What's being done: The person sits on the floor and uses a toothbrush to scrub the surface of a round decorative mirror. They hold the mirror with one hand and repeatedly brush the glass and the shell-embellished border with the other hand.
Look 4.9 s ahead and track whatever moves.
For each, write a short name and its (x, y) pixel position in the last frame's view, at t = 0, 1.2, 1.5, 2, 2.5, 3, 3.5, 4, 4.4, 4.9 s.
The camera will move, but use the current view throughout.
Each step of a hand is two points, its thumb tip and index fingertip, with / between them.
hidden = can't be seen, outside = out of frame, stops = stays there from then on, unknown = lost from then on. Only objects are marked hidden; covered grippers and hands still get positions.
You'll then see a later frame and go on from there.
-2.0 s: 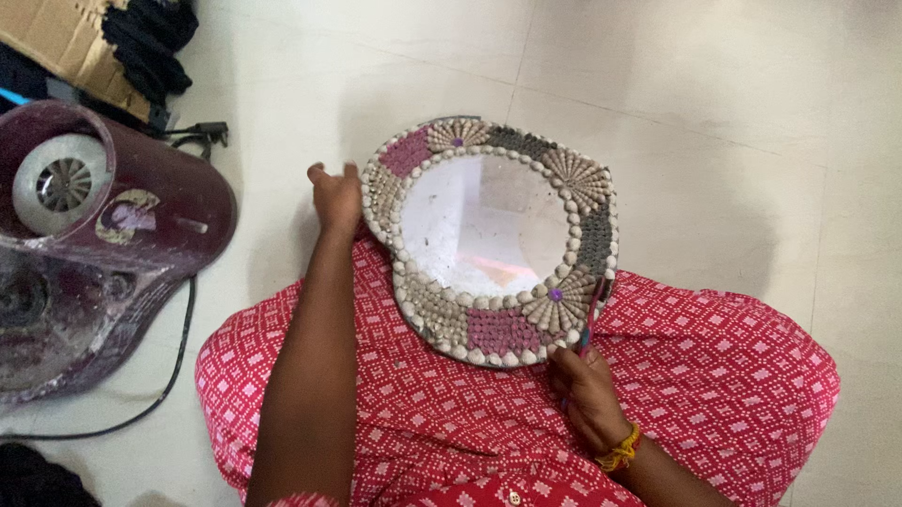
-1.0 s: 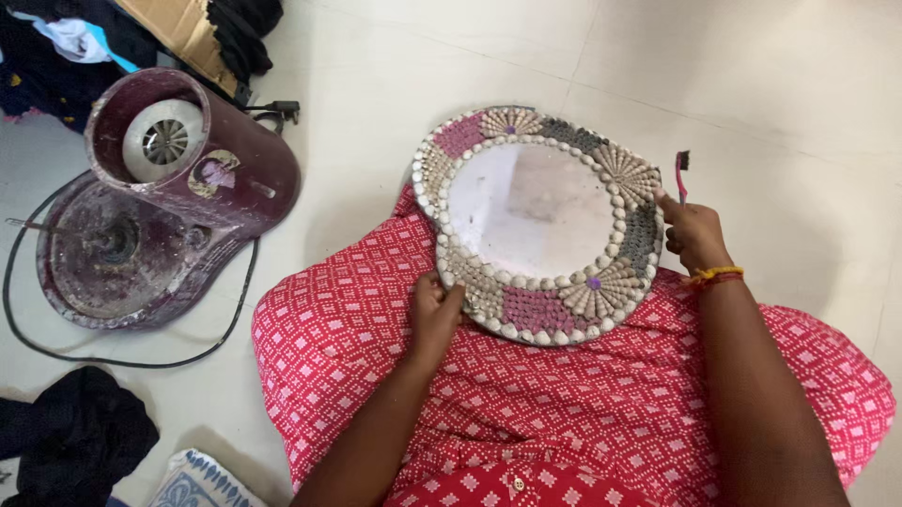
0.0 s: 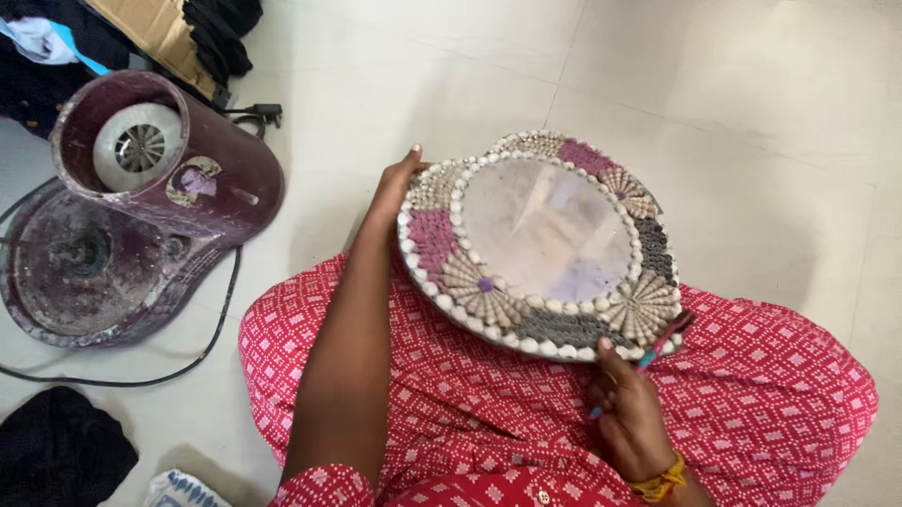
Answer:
shell-decorated mirror: (544, 237) (544, 228) (542, 234) (544, 247) (540, 249) (546, 249) (547, 250) (551, 260) (536, 235) (558, 145)
pink and teal toothbrush: (643, 363) (620, 341) (605, 198) (516, 245) (556, 213) (542, 193) (519, 196) (652, 181) (691, 231) (722, 181)
left hand: (416, 144)/(432, 162) (425, 166)/(413, 169) (438, 232)/(419, 202) (432, 217)/(409, 202) (460, 236)/(456, 209) (459, 242)/(451, 218) (462, 244)/(453, 219) (416, 201)/(421, 219) (407, 187)/(412, 200) (403, 125)/(403, 113)
right hand: (604, 343)/(607, 356) (618, 360)/(605, 344) (604, 215)/(599, 204) (526, 251)/(523, 241) (571, 222)/(568, 216) (554, 197)/(551, 192) (539, 214)/(531, 201) (663, 205)/(658, 213) (649, 245)/(661, 252) (658, 180)/(684, 182)

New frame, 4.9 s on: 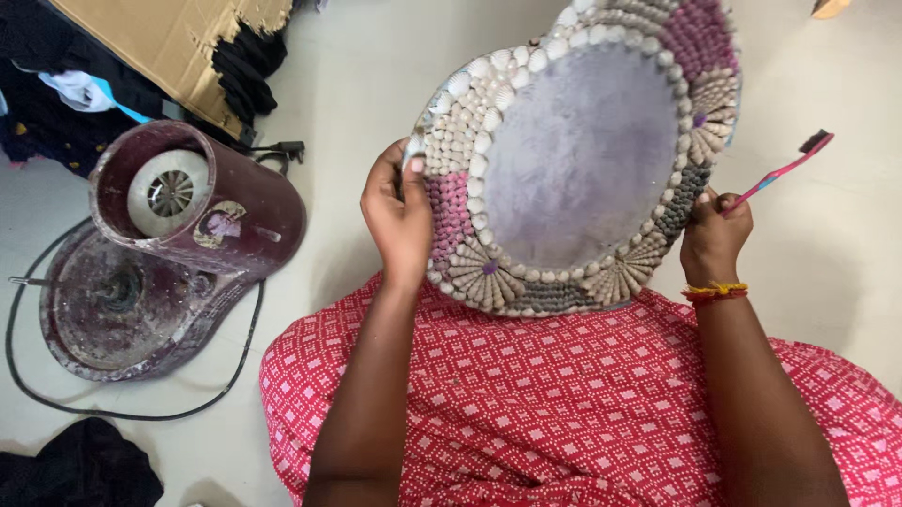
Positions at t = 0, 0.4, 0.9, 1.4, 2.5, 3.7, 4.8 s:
shell-decorated mirror: (579, 158) (619, 151) (621, 161) (590, 181) (584, 236) stops
pink and teal toothbrush: (767, 180) (766, 197) (761, 176) (733, 171) (718, 172) (676, 156) (543, 222)
left hand: (414, 158)/(415, 144) (466, 144)/(463, 124) (470, 188)/(467, 167) (469, 215)/(461, 193) (477, 285)/(465, 269) (478, 282)/(466, 276) (490, 251)/(471, 231)
right hand: (694, 181)/(723, 183) (701, 190)/(731, 189) (691, 177)/(724, 171) (674, 172)/(703, 165) (682, 184)/(689, 175) (640, 177)/(655, 185) (554, 234)/(546, 215)

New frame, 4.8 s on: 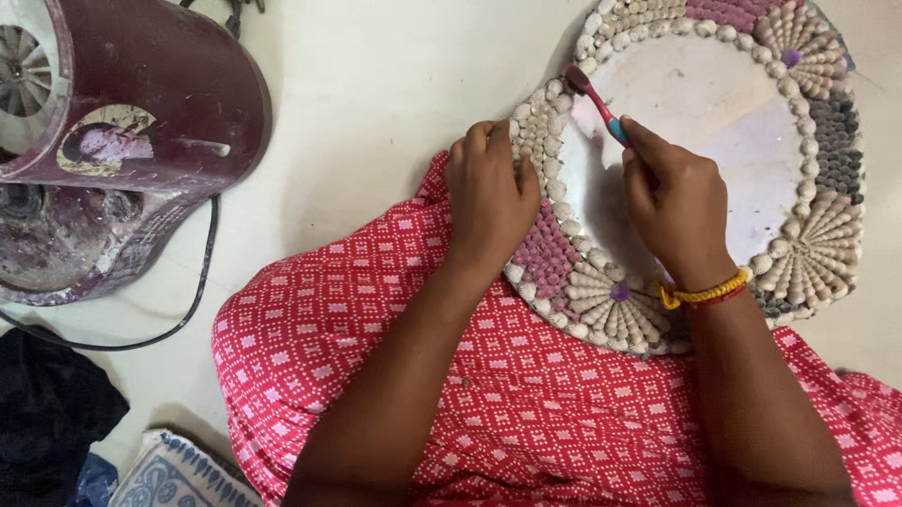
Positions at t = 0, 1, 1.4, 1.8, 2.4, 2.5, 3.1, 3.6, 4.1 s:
pink and teal toothbrush: (617, 130) (600, 132) (645, 122) (641, 128) (639, 126) (644, 113) (629, 126) (632, 130) (652, 120)
right hand: (630, 153)/(624, 119) (615, 161)/(604, 120) (653, 144)/(646, 119) (660, 134)/(641, 133) (653, 144)/(652, 139) (665, 139)/(660, 130) (650, 150)/(646, 144) (654, 153)/(650, 145) (676, 146)/(671, 135)

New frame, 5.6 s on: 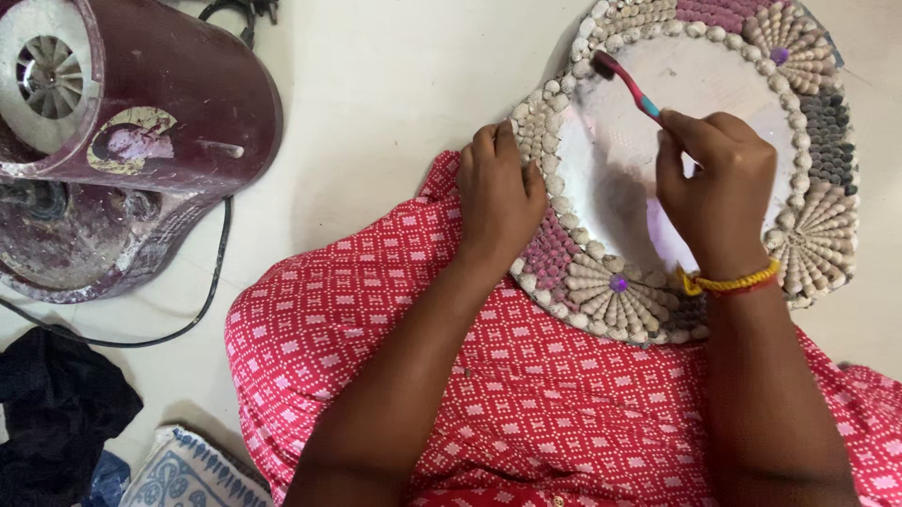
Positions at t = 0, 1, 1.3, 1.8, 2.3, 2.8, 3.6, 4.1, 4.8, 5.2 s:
pink and teal toothbrush: (650, 107) (632, 131) (634, 119) (633, 127) (631, 118) (639, 121) (634, 120) (644, 117) (617, 122) (614, 123)
right hand: (671, 135)/(664, 124) (651, 152)/(648, 144) (657, 146)/(649, 132) (656, 149)/(653, 142) (656, 146)/(649, 135) (661, 147)/(654, 139) (656, 146)/(651, 137) (660, 147)/(654, 137) (639, 148)/(633, 136) (638, 150)/(632, 138)

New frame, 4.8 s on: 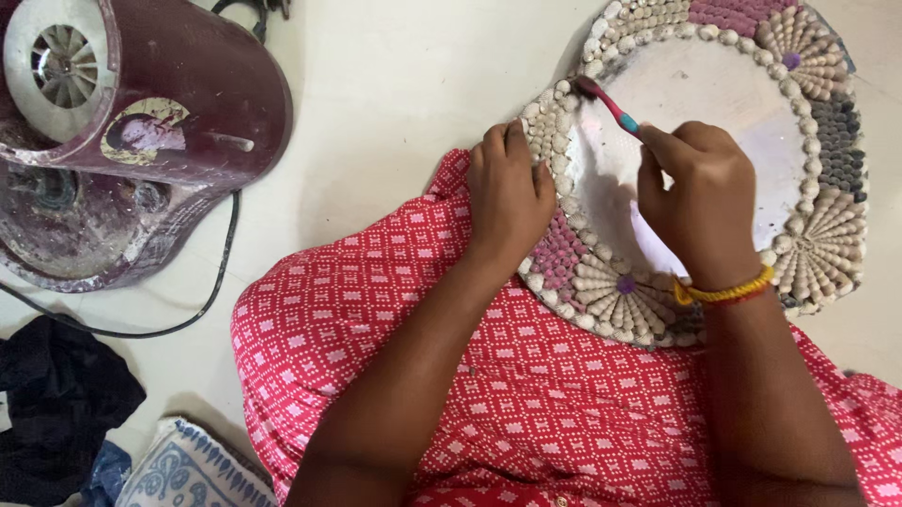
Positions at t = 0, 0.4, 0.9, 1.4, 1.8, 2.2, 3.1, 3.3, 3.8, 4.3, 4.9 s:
pink and teal toothbrush: (629, 123) (625, 123) (637, 128) (649, 121) (638, 127) (624, 121) (622, 121) (640, 127) (645, 119) (644, 109) (624, 118)
right hand: (650, 149)/(644, 137) (649, 150)/(643, 138) (662, 148)/(657, 142) (672, 145)/(667, 136) (662, 152)/(656, 143) (647, 147)/(642, 138) (644, 146)/(638, 135) (664, 153)/(658, 141) (670, 148)/(659, 135) (670, 143)/(662, 123) (648, 146)/(639, 134)

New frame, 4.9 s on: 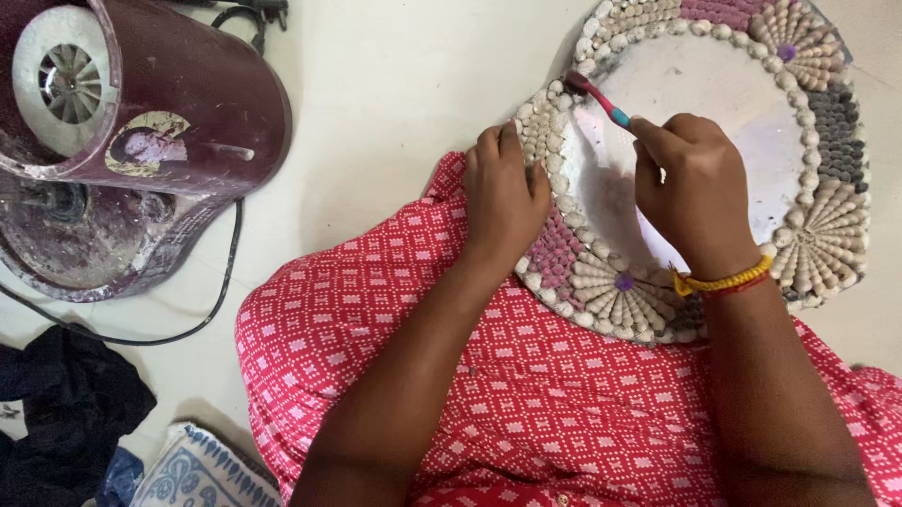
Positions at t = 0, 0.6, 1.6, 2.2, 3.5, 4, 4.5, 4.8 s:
pink and teal toothbrush: (620, 117) (640, 124) (631, 116) (639, 125) (634, 117) (622, 117) stops
right hand: (644, 145)/(635, 133) (662, 149)/(656, 137) (651, 143)/(646, 129) (661, 152)/(655, 138) (657, 148)/(650, 133) (645, 145)/(637, 132) stops

